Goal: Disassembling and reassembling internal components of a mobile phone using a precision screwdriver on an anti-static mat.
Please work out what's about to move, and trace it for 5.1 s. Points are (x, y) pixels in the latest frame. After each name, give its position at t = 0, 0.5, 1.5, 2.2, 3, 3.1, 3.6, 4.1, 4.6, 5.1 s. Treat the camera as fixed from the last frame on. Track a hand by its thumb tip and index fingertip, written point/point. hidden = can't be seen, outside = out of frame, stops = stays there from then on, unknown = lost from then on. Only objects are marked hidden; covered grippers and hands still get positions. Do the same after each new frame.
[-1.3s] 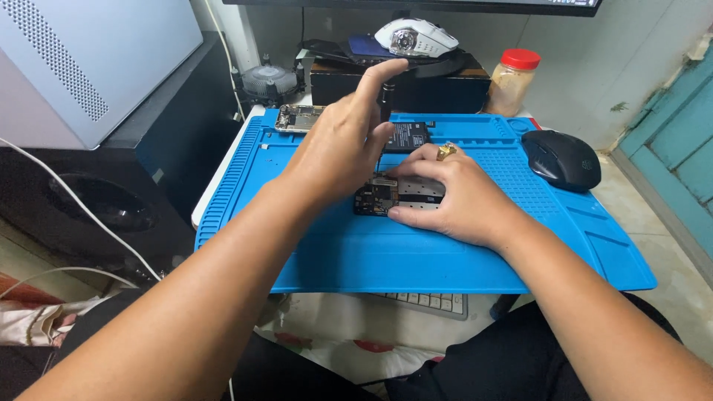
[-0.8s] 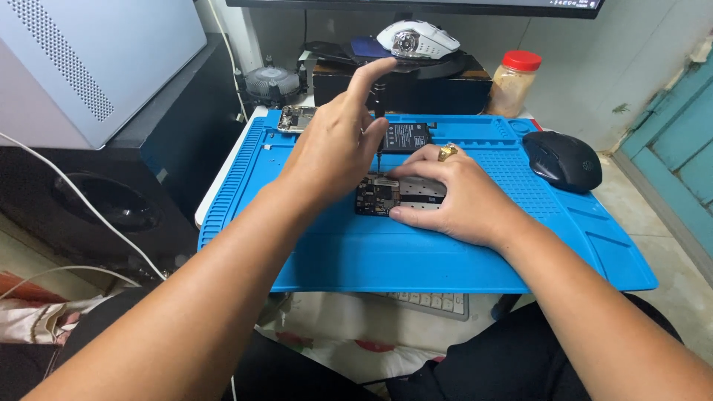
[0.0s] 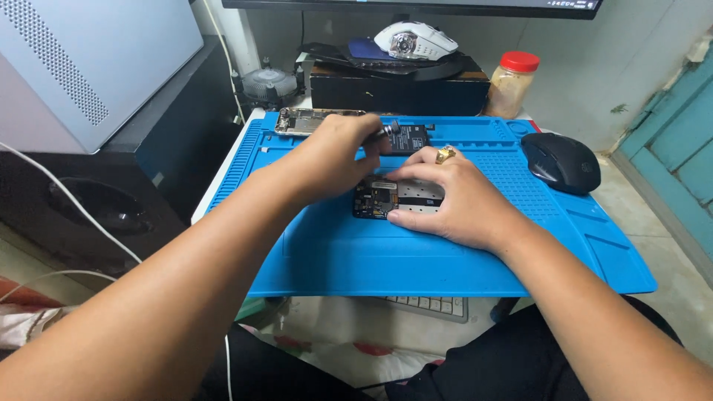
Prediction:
black precision screwdriver: (377, 135) (386, 150) (318, 114) (317, 124) (377, 156) (379, 157) (363, 149) (314, 114) (318, 121) (319, 124)
left hand: (373, 154)/(380, 144) (380, 166)/(396, 145) (321, 128)/(330, 102) (339, 135)/(338, 136) (366, 164)/(364, 159) (368, 163)/(365, 159) (370, 162)/(365, 158) (313, 88)/(326, 114) (323, 110)/(316, 106) (325, 113)/(317, 113)
right hand: (391, 219)/(392, 182) (387, 218)/(389, 180) (391, 217)/(392, 181) (392, 219)/(390, 172) (393, 221)/(400, 177) (392, 221)/(400, 179) (392, 219)/(409, 188) (394, 219)/(423, 186) stops

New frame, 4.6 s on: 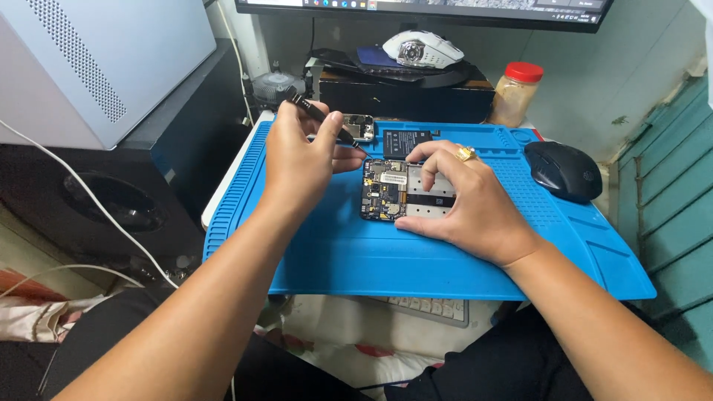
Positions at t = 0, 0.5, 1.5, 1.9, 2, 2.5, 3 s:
black precision screwdriver: (330, 125) (330, 128) (327, 136) (327, 137) (327, 137) (320, 136) (313, 150)
left hand: (335, 115)/(327, 111) (337, 117)/(328, 118) (337, 123)/(322, 139) (335, 122)/(320, 140) (331, 122)/(317, 140) (327, 124)/(316, 132) (326, 138)/(314, 142)
right hand: (398, 222)/(431, 192) (399, 221)/(431, 193) (401, 221)/(429, 189) (401, 222)/(424, 186) (401, 221)/(419, 185) (396, 220)/(385, 181) (390, 220)/(369, 168)

